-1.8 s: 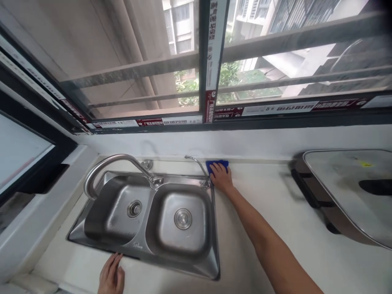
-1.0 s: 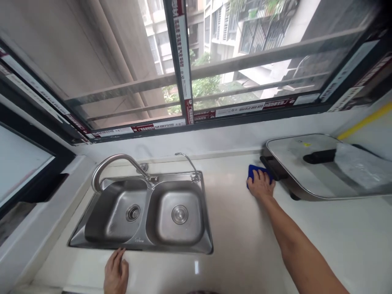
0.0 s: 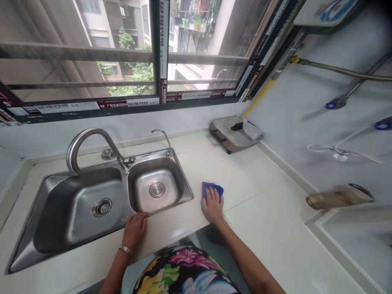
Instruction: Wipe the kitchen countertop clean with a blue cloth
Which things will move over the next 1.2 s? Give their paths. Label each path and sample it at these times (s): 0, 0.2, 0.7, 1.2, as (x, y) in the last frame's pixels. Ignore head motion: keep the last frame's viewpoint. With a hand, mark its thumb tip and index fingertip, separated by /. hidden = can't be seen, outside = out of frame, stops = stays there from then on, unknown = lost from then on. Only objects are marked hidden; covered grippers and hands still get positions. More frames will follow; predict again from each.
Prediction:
blue cloth: (212, 191) (199, 202) (185, 205) (224, 196)
right hand: (205, 200)/(207, 189) (191, 215)/(192, 200) (184, 222)/(180, 206) (216, 202)/(220, 191)

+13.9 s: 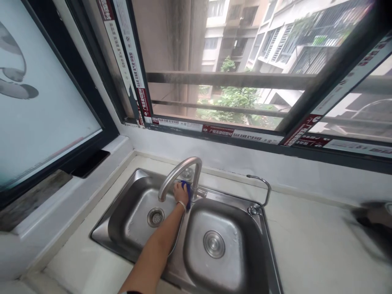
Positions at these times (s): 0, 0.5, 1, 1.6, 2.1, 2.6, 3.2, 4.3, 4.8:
blue cloth: (186, 193) (189, 212) (184, 238) (177, 275) (141, 259) (107, 246) (144, 270) (203, 290) outside
left hand: (184, 185)/(183, 184) (189, 199)/(189, 196) (192, 229)/(191, 224) (188, 274)/(188, 266) (149, 252)/(146, 248) (115, 236)/(111, 233) (156, 256)/(152, 252) (219, 282)/(219, 267) (237, 289)/(249, 284)

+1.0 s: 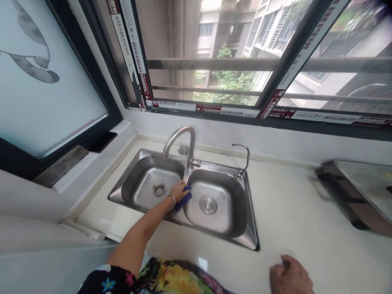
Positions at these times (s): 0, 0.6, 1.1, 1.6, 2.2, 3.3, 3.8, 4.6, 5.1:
blue cloth: (183, 198) (178, 220) (149, 213) (122, 205) (152, 219) (197, 221) (221, 235) (264, 244) (289, 220)
left hand: (189, 192)/(188, 189) (187, 219)/(186, 216) (156, 209)/(153, 207) (128, 198)/(124, 197) (161, 209)/(158, 208) (208, 214)/(209, 209) (220, 218)/(230, 216) unknown

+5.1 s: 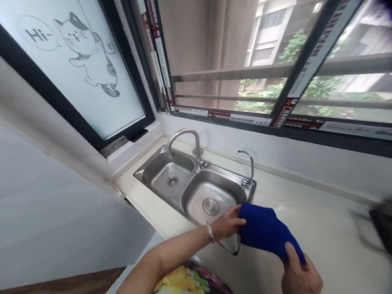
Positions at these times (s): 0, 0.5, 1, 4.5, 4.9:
blue cloth: (268, 231) (283, 242) (274, 217) (272, 214) (268, 194)
left hand: (243, 221)/(242, 208) (176, 212)/(177, 210) (164, 211)/(164, 209) (196, 194)/(198, 211) (162, 212)/(162, 222)
right hand: (287, 245)/(285, 245) (278, 254)/(287, 241) (257, 217)/(259, 202) (257, 212)/(261, 199) (255, 195)/(258, 183)

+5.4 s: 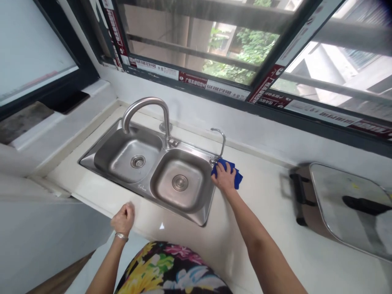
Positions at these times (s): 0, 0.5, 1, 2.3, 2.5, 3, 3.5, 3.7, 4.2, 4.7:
blue cloth: (227, 172) (218, 206) (221, 242) (145, 197) (139, 191) (149, 168) (155, 161) (145, 183) (148, 195) (206, 226)
left hand: (129, 205)/(131, 212) (131, 205)/(132, 212) (132, 205)/(133, 211) (133, 210)/(135, 219) (132, 210)/(134, 220) (131, 210)/(133, 219) (131, 210)/(133, 219) (131, 210)/(133, 219) (131, 208)/(133, 215) (132, 204)/(132, 207)
right hand: (215, 174)/(216, 165) (205, 210)/(204, 204) (214, 250)/(210, 240) (139, 206)/(135, 194) (137, 198)/(132, 191) (145, 173)/(142, 168) (148, 165)/(148, 162) (136, 183)/(135, 181) (148, 196)/(145, 195) (196, 240)/(191, 230)

